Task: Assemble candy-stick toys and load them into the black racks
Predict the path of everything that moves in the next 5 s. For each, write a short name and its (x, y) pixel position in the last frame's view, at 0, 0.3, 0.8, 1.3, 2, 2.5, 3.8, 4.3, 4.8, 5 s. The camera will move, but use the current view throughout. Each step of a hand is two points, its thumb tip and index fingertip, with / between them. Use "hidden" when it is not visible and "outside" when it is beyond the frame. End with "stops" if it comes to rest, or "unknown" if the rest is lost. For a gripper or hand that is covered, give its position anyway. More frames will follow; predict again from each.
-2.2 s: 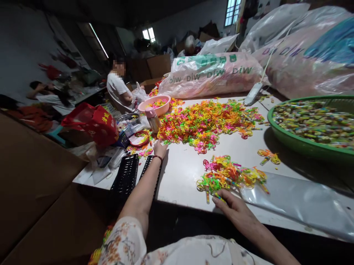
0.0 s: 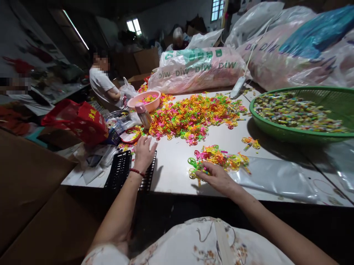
green plastic toy bicycle: (193, 163) (194, 162) (192, 168) (199, 173) (199, 175) (200, 171) hidden hidden hidden hidden
handful of candy sticks: hidden hidden hidden hidden hidden hidden hidden (291, 114) (239, 122) (221, 125)
left hand: (157, 143)/(155, 138) (201, 169)/(203, 162) (193, 158)/(191, 163) (197, 162)/(197, 164) (195, 164)/(195, 163) (194, 156)/(199, 160) (176, 132)/(174, 135) (175, 132)/(173, 132) (176, 132)/(172, 133) (178, 131)/(175, 131)
right hand: (196, 171)/(200, 175) (196, 171)/(196, 170) (209, 168)/(209, 171) (206, 171)/(206, 172) (206, 177)/(204, 173) (210, 177)/(205, 174) (281, 119)/(284, 109) (284, 119)/(289, 110) unknown

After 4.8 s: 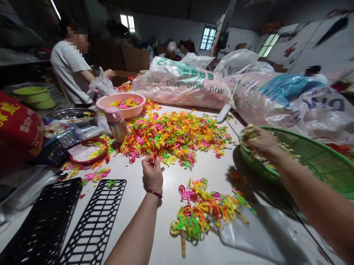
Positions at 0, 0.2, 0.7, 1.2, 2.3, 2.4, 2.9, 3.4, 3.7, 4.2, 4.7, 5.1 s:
red plastic toy bicycle: (153, 158) (155, 159) (167, 162) (168, 163) (192, 220) (194, 228) (200, 238) (216, 218) hidden hidden hidden hidden
handful of candy sticks: (227, 153) (209, 153) (202, 155) (201, 155) (213, 164) stops
yellow plastic toy bicycle: hidden hidden hidden hidden hidden hidden hidden hidden hidden (164, 173) (164, 187) (178, 223)
left hand: (158, 158)/(153, 158) (162, 158)/(156, 156) (171, 160)/(171, 157) (173, 162)/(171, 159) (194, 204)/(189, 196) (195, 211)/(189, 203) (198, 220)/(193, 214) (184, 185)/(183, 189) (173, 165)/(173, 163) (160, 166)/(161, 171) (167, 179)/(160, 181) (180, 202)/(175, 203)

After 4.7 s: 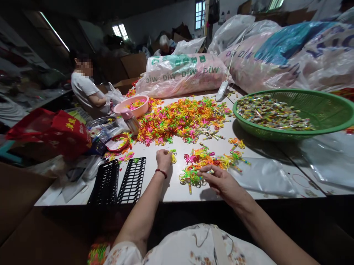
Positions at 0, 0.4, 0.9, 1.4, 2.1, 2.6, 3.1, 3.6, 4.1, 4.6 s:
yellow plastic toy bicycle: (173, 156) (179, 168) (193, 178) (192, 179) hidden hidden hidden hidden hidden hidden
pink plastic toy bicycle: hidden hidden hidden hidden hidden (157, 147) (170, 159) (177, 169) (185, 177) (187, 179)
left hand: (174, 150)/(169, 153) (178, 155)/(177, 159) (189, 164)/(189, 168) (188, 167)/(188, 172) (162, 140)/(158, 140) (161, 147)/(159, 146) (169, 161)/(169, 157) (176, 161)/(177, 165) (184, 167)/(184, 171) (185, 167)/(186, 171)
right hand: (202, 173)/(201, 171) (197, 173)/(193, 172) (197, 177)/(198, 180) (193, 184)/(194, 188) (218, 163)/(216, 155) (195, 177)/(195, 173) (194, 182)/(192, 184) (193, 177)/(189, 175) (193, 178)/(194, 181) (195, 176)/(198, 187)

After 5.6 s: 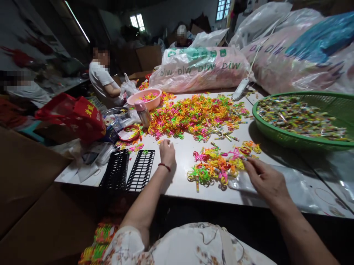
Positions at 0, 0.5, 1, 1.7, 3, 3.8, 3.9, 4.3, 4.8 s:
green plastic toy bicycle: hidden hidden hidden (187, 154) (197, 172) (198, 173) (198, 174) (198, 175) (234, 157)
left hand: (171, 144)/(171, 143) (148, 141)/(150, 140) (202, 142)/(202, 139) (188, 147)/(189, 153) (195, 162)/(195, 169) (195, 164)/(195, 171) (194, 165)/(195, 171) (195, 166)/(194, 173) (168, 160)/(166, 163)
right hand: (243, 164)/(240, 160) (222, 143)/(224, 147) (216, 140)/(217, 141) (204, 160)/(200, 158) (202, 175)/(202, 171) (203, 174)/(204, 172) (203, 175)/(203, 175) (202, 180)/(198, 180) (241, 163)/(240, 159)

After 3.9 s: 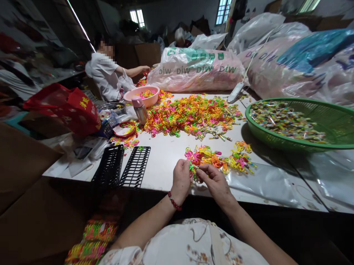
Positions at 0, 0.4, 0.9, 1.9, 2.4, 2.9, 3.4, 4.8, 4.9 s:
green plastic toy bicycle: (193, 169) (193, 171) (227, 155) hidden hidden hidden hidden hidden hidden
orange plastic toy bicycle: hidden hidden hidden hidden hidden (170, 143) (174, 152) (184, 174) (185, 175)
green plastic toy bicycle: hidden hidden hidden hidden (180, 139) (175, 146) (180, 150) (177, 149) (177, 149)
left hand: (189, 161)/(190, 167) (190, 162)/(189, 169) (164, 156)/(162, 159) (176, 138)/(176, 135) (178, 144)/(178, 139) (171, 143)/(167, 143) (172, 155)/(171, 154) (183, 165)/(183, 171) (184, 166)/(182, 173)
right hand: (197, 170)/(197, 171) (196, 175)/(192, 175) (234, 161)/(232, 156) (212, 139)/(212, 139) (206, 133)/(208, 131) (207, 134)/(208, 139) (192, 166)/(196, 169) (191, 173)/(188, 171) (191, 173)/(189, 172)

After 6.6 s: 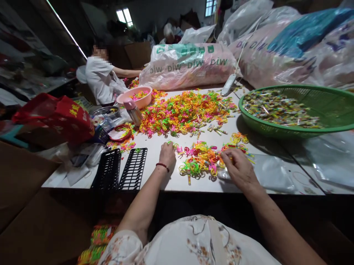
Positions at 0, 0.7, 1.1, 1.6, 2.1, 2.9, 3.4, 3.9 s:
green plastic toy bicycle: (172, 146) (172, 156) (165, 157) (150, 158) (155, 172) (166, 170) (172, 171) (173, 172)
pink plastic toy figure: (179, 150) (178, 160) (176, 162) (166, 155) (159, 150) stops
left hand: (174, 148)/(176, 146) (169, 162)/(173, 160) (165, 159)/(169, 158) (148, 160)/(144, 155) (156, 161)/(155, 164) (165, 161)/(168, 168) (170, 162)/(171, 170) (171, 164)/(172, 173)
right hand: (222, 154)/(221, 157) (178, 155)/(178, 160) (172, 160)/(174, 164) (163, 152)/(165, 148) (157, 173)/(160, 176) (176, 167)/(178, 166) (178, 168)/(178, 167) (177, 175)/(176, 176)

